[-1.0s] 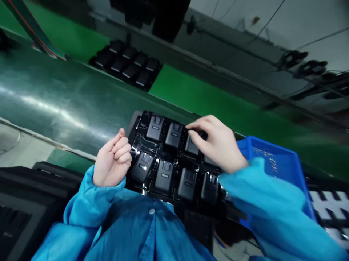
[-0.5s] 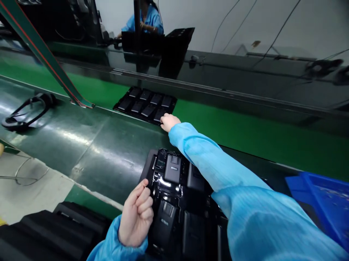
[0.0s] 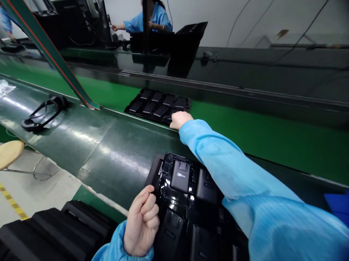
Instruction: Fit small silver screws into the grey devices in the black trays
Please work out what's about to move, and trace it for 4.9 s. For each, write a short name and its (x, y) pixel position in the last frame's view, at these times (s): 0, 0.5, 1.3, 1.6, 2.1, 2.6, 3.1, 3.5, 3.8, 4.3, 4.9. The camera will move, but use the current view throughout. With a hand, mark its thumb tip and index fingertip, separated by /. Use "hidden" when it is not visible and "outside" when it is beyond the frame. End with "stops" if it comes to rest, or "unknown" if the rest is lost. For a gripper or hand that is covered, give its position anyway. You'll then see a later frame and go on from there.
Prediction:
black tray of grey devices: (158, 107) (177, 123) (209, 143) stops
single small silver screw: hidden hidden hidden hidden hidden hidden hidden outside outside (222, 245) hidden
left hand: (148, 191)/(148, 191) (145, 191)/(147, 188) (149, 196)/(154, 191) (190, 237)/(198, 218) outside outside outside outside outside outside/(210, 258) (191, 256)/(215, 255)
right hand: (170, 126)/(173, 121) (200, 149)/(203, 145) (251, 171)/(264, 186) outside outside outside outside outside outside (224, 238)/(224, 243) outside/(227, 250)

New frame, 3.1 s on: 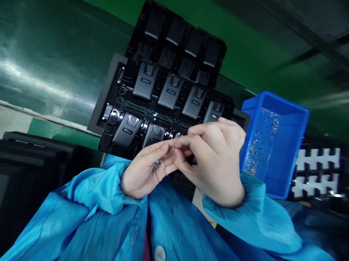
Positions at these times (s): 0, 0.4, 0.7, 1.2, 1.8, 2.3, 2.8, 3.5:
handful of small silver screws: (157, 165) (151, 164) (147, 163) (133, 162) (134, 158) (138, 160) (141, 168) (142, 169)
single small silver screw: hidden (170, 149) (171, 144) (165, 130) hidden hidden hidden hidden
left hand: (169, 145)/(184, 144) (170, 145)/(169, 152) (157, 141)/(166, 144) (141, 142)/(154, 136) (139, 136)/(157, 131) (135, 134)/(159, 130) (139, 139)/(148, 151) (142, 141)/(147, 149)
right hand: (177, 145)/(177, 148) (173, 146)/(173, 150) (176, 138)/(174, 142) (168, 125)/(167, 129) (176, 135)/(167, 129) (145, 150)/(147, 152) (137, 152)/(142, 158) (138, 154)/(146, 163)

